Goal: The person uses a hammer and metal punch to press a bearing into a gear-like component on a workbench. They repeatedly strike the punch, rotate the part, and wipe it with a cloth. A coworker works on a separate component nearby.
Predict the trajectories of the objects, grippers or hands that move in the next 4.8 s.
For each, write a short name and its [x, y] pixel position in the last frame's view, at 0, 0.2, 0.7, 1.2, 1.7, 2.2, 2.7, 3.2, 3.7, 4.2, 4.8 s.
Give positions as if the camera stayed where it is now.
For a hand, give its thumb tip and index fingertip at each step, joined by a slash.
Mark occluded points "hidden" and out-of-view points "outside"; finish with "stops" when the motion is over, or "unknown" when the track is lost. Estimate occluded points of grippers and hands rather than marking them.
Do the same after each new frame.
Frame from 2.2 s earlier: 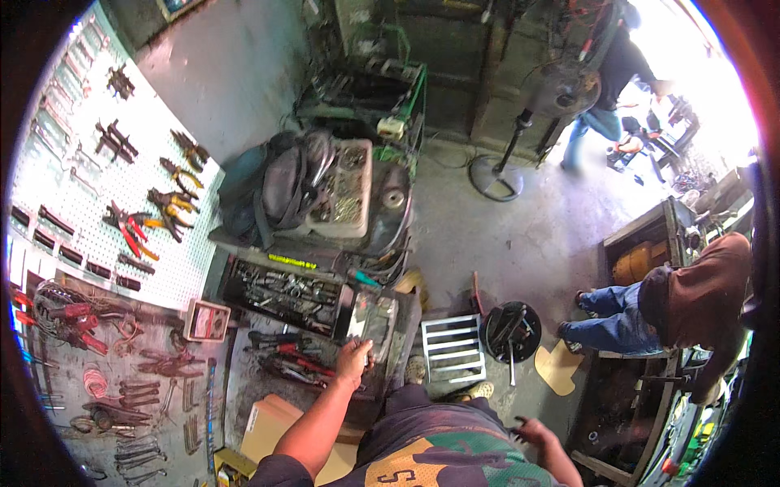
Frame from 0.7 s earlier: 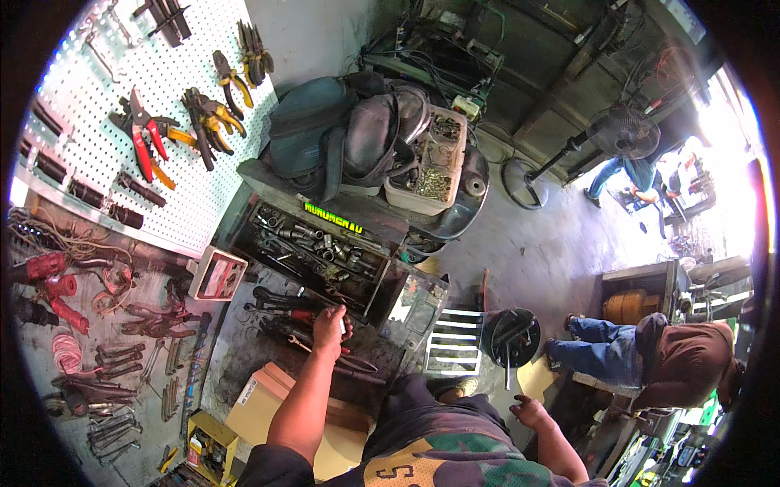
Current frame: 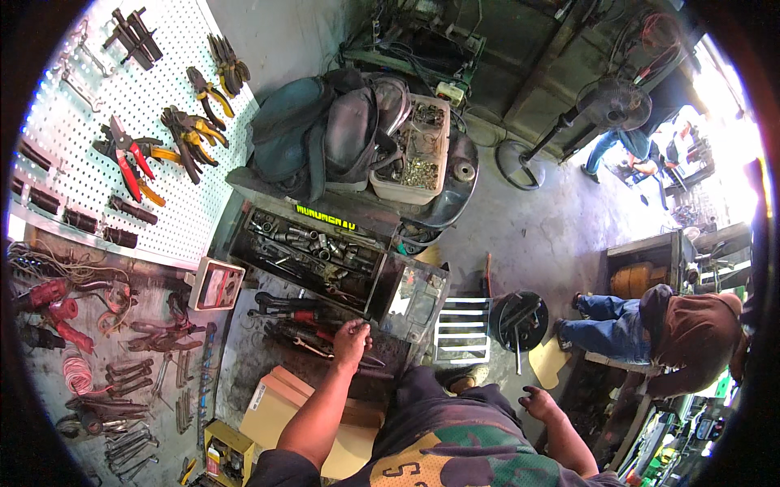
steel socket punch: hidden hidden hidden hidden hidden hidden [345, 292] [507, 364] [582, 384] [586, 393] [571, 363]
small chrome socket: [358, 329] [353, 299] [357, 262] hidden hidden hidden hidden hidden hidden hidden hidden
left hand: [367, 324]/[366, 322] [363, 299]/[356, 291] [364, 266]/[351, 257] [345, 278]/[345, 276] [351, 286]/[351, 288] [333, 285]/[328, 286] [348, 293]/[349, 284] [504, 372]/[513, 361] [577, 392]/[583, 384] [581, 400]/[585, 391] [565, 373]/[566, 362]
right hand: [518, 402]/[526, 390] [519, 402]/[525, 392] [515, 409]/[521, 397] [519, 406]/[526, 395] [514, 423]/[520, 412] [499, 456]/[507, 449] [495, 439]/[501, 431] [506, 417]/[512, 409] [497, 468]/[489, 468] [491, 484]/[482, 486] [516, 478]/[509, 480]

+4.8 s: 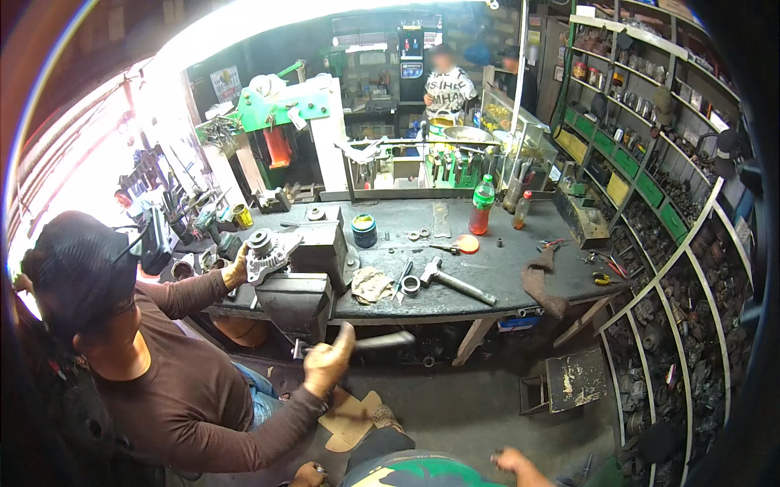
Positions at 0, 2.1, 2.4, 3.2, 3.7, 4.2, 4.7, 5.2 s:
metal-handled hammer: [455, 281] [455, 281] [455, 281] [471, 291] [472, 293] [429, 264] [428, 246] [426, 273]
steel socket punch: [318, 468] [386, 458] [427, 412] [404, 298] [408, 299] [412, 300] [417, 294] [414, 299]
left hand: [329, 477]/[320, 471] [397, 457]/[384, 455] [437, 408]/[420, 402] [417, 299]/[402, 288] [419, 300]/[404, 291] [422, 299]/[409, 288] stops
right hand: [490, 458]/[498, 451] [418, 304]/[400, 287] [423, 307]/[402, 287] [468, 303]/[473, 303] [472, 304]/[474, 300] [436, 277]/[435, 272] [431, 261]/[427, 253] [431, 282]/[434, 278]

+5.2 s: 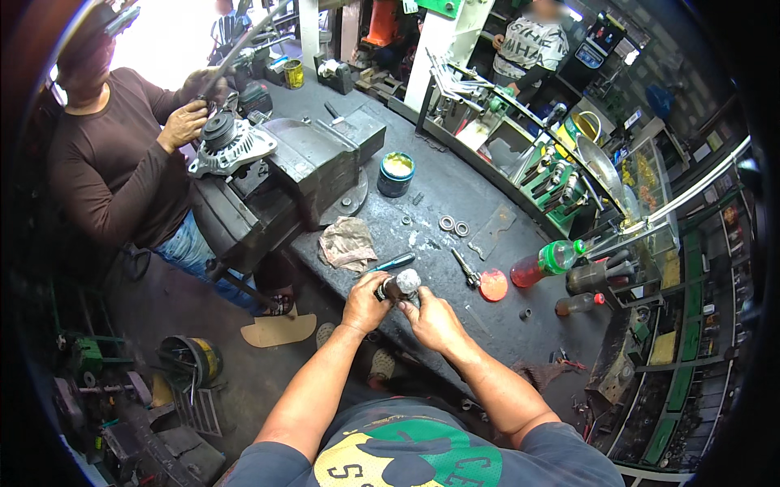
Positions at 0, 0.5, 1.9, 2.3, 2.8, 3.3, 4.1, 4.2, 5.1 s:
metal-handled hammer: [406, 289] [404, 280] [466, 347] [461, 351] [463, 353] [459, 350] [464, 344] [461, 339] [465, 321]
steel socket punch: [383, 291] [381, 291] [343, 281] [370, 288] [437, 328] stops
left hand: [390, 297]/[389, 276] [392, 300]/[386, 277] [359, 290]/[348, 272] [381, 298]/[371, 278] [431, 337]/[438, 316] [352, 276]/[359, 255] [284, 427]/[274, 421] [290, 436]/[282, 431] [302, 466]/[291, 459]
right hand: [402, 303]/[415, 296] [400, 297]/[413, 285] [457, 356]/[472, 355] [452, 359]/[466, 358] [452, 360]/[467, 359] [450, 358]/[464, 357] [454, 351]/[466, 348] [452, 348]/[465, 344] [455, 333]/[466, 330]

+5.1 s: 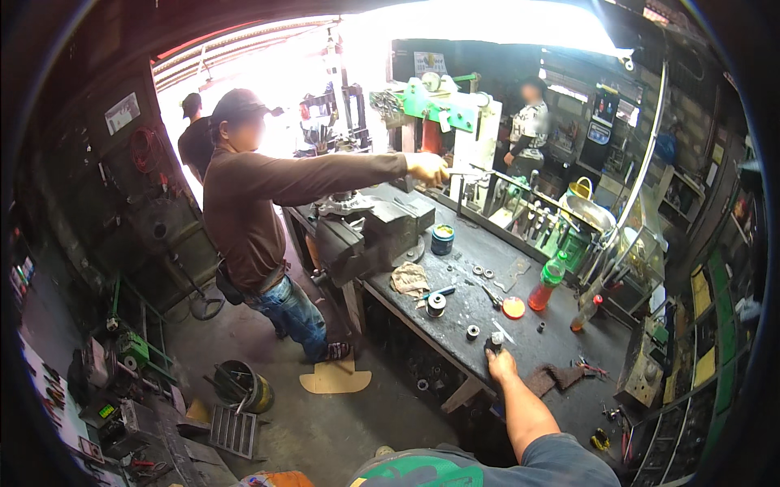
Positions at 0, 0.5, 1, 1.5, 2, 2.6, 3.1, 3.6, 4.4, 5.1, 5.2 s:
left hand: [330, 483]/[319, 477] [338, 476]/[325, 469] outside unknown

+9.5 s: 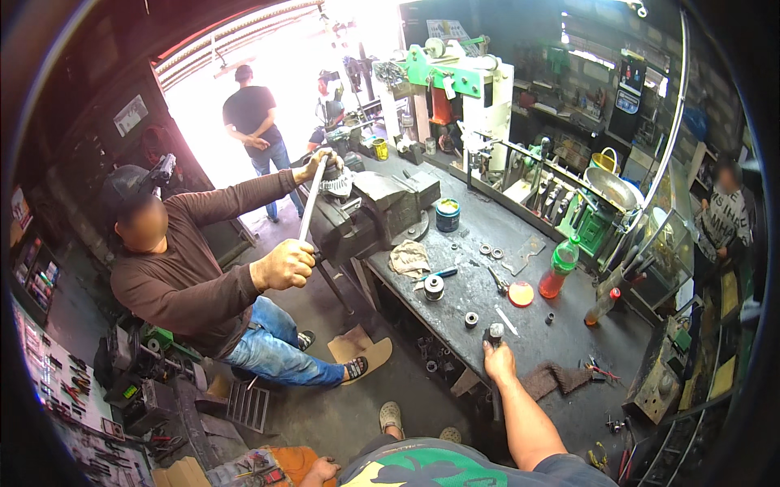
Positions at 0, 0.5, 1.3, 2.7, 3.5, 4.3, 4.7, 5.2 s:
metal-handled hammer: [495, 336] [493, 336] [496, 338] [495, 350] [494, 350] [490, 340] [484, 322] [487, 323]
round toothed metal gear: [434, 285] [434, 285] [434, 285] [433, 294] [431, 284] [418, 268] [419, 284] [430, 306]
left hand: [340, 465]/[333, 460] [342, 465]/[333, 458] [340, 459]/[331, 452] [438, 306]/[431, 278] [437, 302]/[435, 273] [419, 282]/[418, 260] [428, 304]/[417, 258] [427, 320]/[432, 280]
right hand: [485, 343]/[498, 346] [484, 343]/[497, 347] [485, 345]/[501, 349] [483, 357]/[498, 361] [484, 358]/[498, 361] [485, 357]/[502, 346] [477, 333]/[492, 313] [418, 321]/[432, 305]

